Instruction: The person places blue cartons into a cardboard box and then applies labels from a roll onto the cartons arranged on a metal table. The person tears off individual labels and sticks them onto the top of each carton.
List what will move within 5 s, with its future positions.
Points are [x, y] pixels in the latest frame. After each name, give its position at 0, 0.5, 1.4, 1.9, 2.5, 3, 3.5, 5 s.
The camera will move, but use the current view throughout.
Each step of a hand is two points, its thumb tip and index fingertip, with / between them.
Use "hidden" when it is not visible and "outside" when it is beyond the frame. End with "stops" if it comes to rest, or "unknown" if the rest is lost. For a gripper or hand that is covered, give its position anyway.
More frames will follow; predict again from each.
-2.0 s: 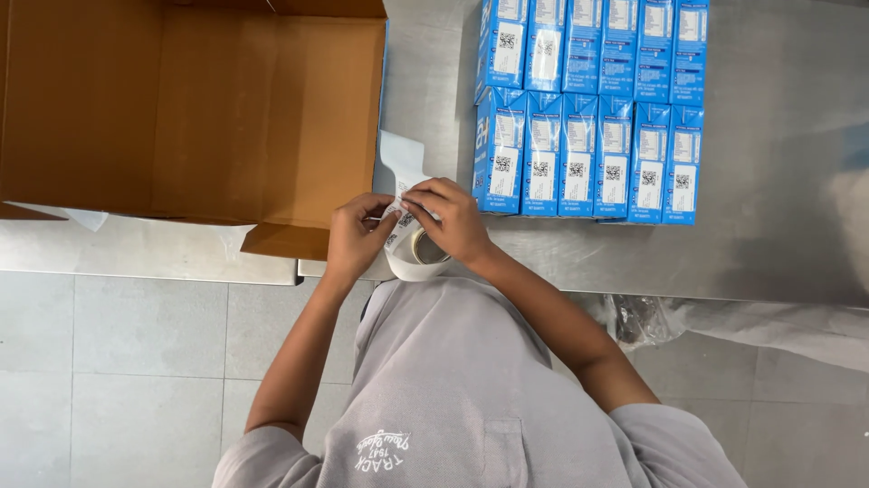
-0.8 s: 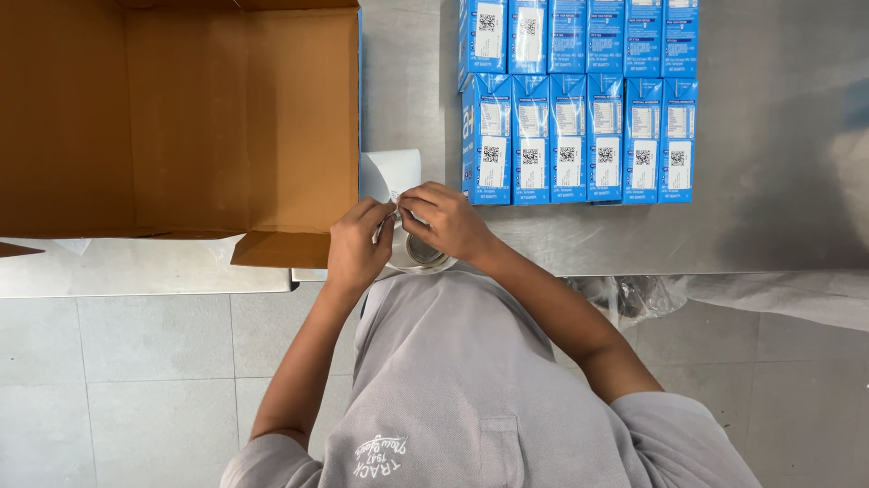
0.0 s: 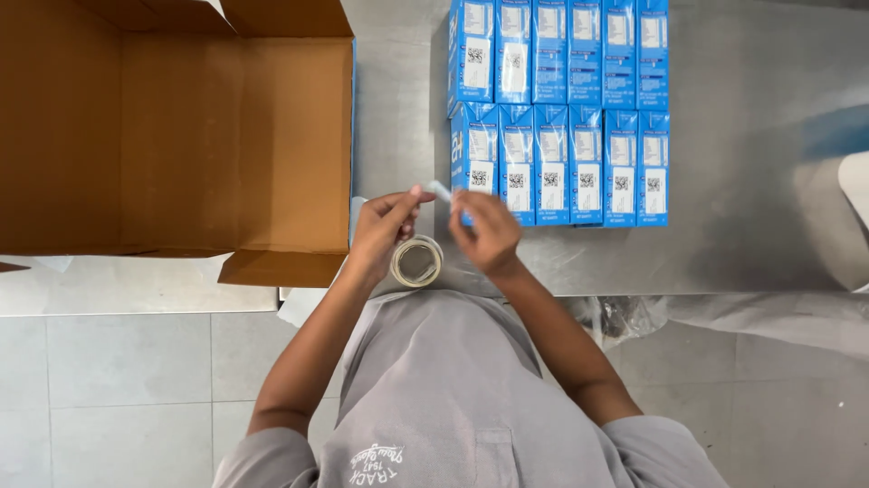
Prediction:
white label backing strip: [358, 224] [358, 224] [358, 224] [358, 224] [358, 224] [358, 224] [380, 245] [390, 213]
label roll with cardboard core: [417, 262] [417, 262] [417, 262] [417, 262] [417, 262] [417, 262] [432, 250] [428, 249]
white QR code label: [440, 191] [472, 180] [552, 98] [572, 69] [566, 68] [564, 50] stops
left hand: [421, 195]/[422, 201] [448, 181]/[452, 183] [529, 114]/[538, 108] [548, 91]/[554, 87] [559, 89]/[556, 88] [424, 155]/[435, 147] [384, 274]/[362, 290] [392, 232]/[389, 224]
right hand: [453, 206]/[457, 200] [508, 178]/[487, 182] [590, 59]/[596, 61] [590, 61]/[585, 67] [569, 44]/[613, 28] [554, 84]/[593, 42] [401, 221]/[406, 203] [412, 218]/[409, 213]

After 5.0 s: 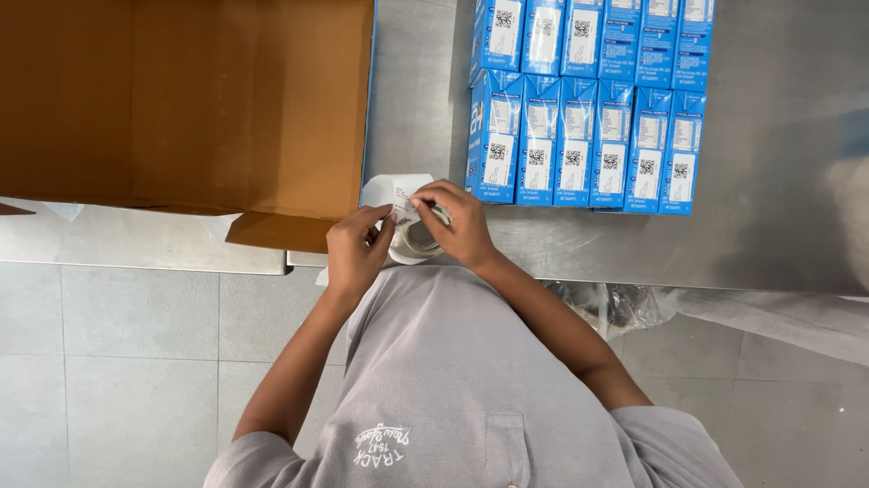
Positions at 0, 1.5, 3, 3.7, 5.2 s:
white label backing strip: [394, 197] [438, 227] [380, 211] [432, 188] [400, 219]
white QR code label: [403, 207] [458, 176] [621, 61] [632, 53] [632, 53]
left hand: [393, 219]/[391, 210] [454, 180]/[457, 184] [590, 69]/[609, 94] [435, 180]/[409, 195] [383, 228]/[385, 219]
right hand: [415, 206]/[412, 201] [469, 219]/[477, 201] [623, 38]/[658, 33] [480, 193]/[491, 174] [402, 233]/[403, 223]

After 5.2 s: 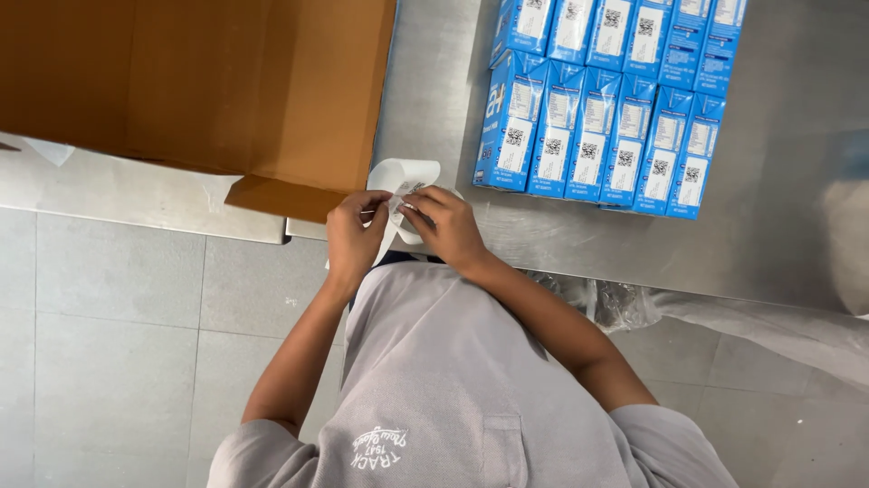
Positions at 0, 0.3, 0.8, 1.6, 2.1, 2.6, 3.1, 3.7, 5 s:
white label backing strip: [399, 197] [402, 186] [394, 189] [356, 219] [356, 219] [356, 219] [356, 219] [356, 219] [391, 211]
label roll with cardboard core: [415, 230] [415, 230] [415, 230] [415, 230] [415, 230] [415, 230] hidden hidden [432, 218]
white QR code label: [402, 203] [409, 185] [442, 162] [561, 199] [582, 181] [621, 136] [717, 74] [694, 79] [687, 50]
left hand: [384, 203]/[387, 194] [391, 199]/[383, 179] [383, 192]/[374, 174] [547, 158]/[526, 180] [576, 170]/[565, 188] [617, 151]/[605, 162] [715, 111]/[706, 105] [695, 114]/[689, 107] [368, 232]/[365, 227]
right hand: [403, 210]/[405, 200] [406, 201]/[405, 190] [459, 158]/[458, 155] [579, 195]/[590, 189] [594, 190]/[604, 184] [655, 143]/[636, 142] [737, 58]/[738, 59] [703, 51]/[735, 61] [446, 209]/[416, 194]

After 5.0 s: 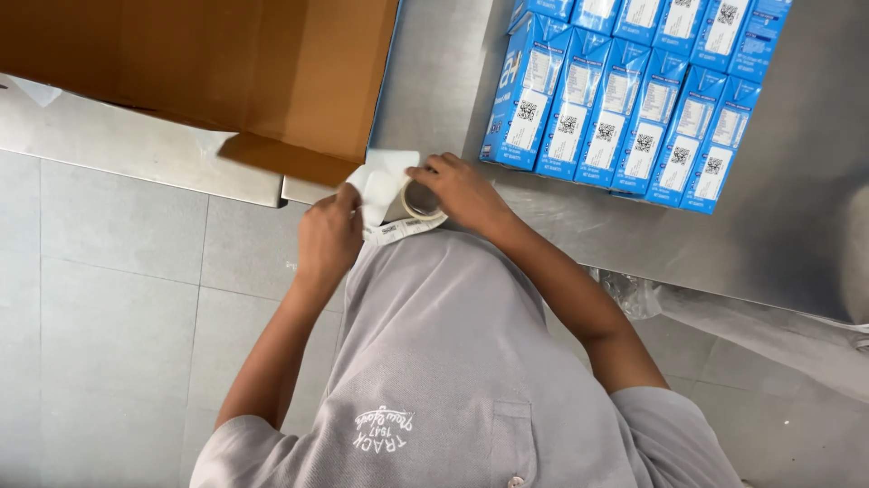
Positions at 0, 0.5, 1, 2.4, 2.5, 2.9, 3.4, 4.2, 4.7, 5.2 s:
white label backing strip: [380, 186] [432, 155] [433, 151] [468, 222] stops
label roll with cardboard core: [421, 198] [446, 199] stops
white QR code label: hidden hidden [431, 136] [553, 153] [549, 136] [550, 176] [593, 161] [722, 85] [725, 79] [719, 66]
left hand: [352, 207]/[349, 201] [418, 138]/[417, 132] [408, 155]/[409, 144] [511, 141]/[505, 145] [535, 123]/[533, 145] [560, 138]/[550, 158] [612, 167]/[596, 176] [773, 120]/[755, 109] [769, 113]/[747, 98] [742, 158]/[732, 178]
right hand: [438, 190]/[407, 170] [442, 155]/[467, 130] [443, 135]/[458, 120] [568, 143]/[576, 141] [543, 165]/[552, 163] [591, 183]/[605, 182] [625, 192]/[639, 189] [779, 61]/[790, 57] [786, 29]/[816, 31] [743, 63]/[789, 52]

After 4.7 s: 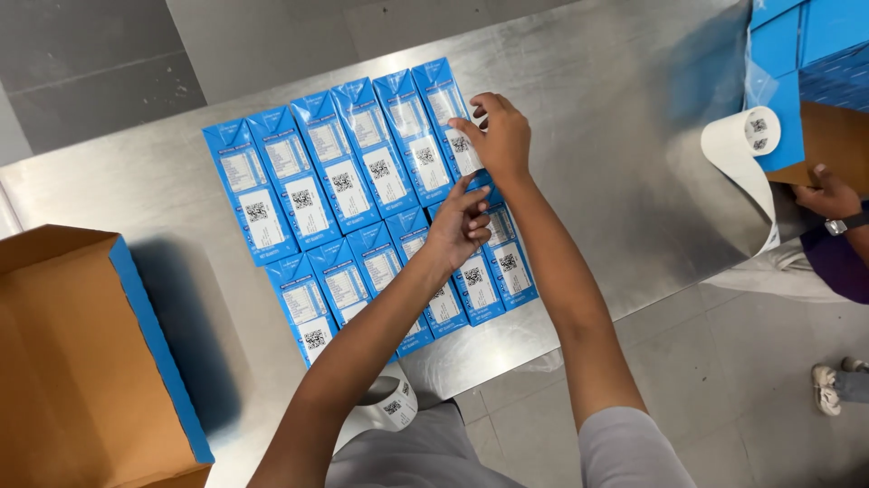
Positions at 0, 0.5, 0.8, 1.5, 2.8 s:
white label backing strip: [367, 418] [367, 418] [367, 418] [319, 403] [405, 405]
left hand: [486, 190]/[477, 172] [473, 264]/[486, 275] [210, 398]/[229, 383] [260, 487]/[249, 457] [393, 406]/[395, 400]
right hand: [449, 122]/[474, 106] [442, 161]/[474, 125] [417, 203]/[452, 153] outside/[304, 438] [404, 436]/[405, 407]

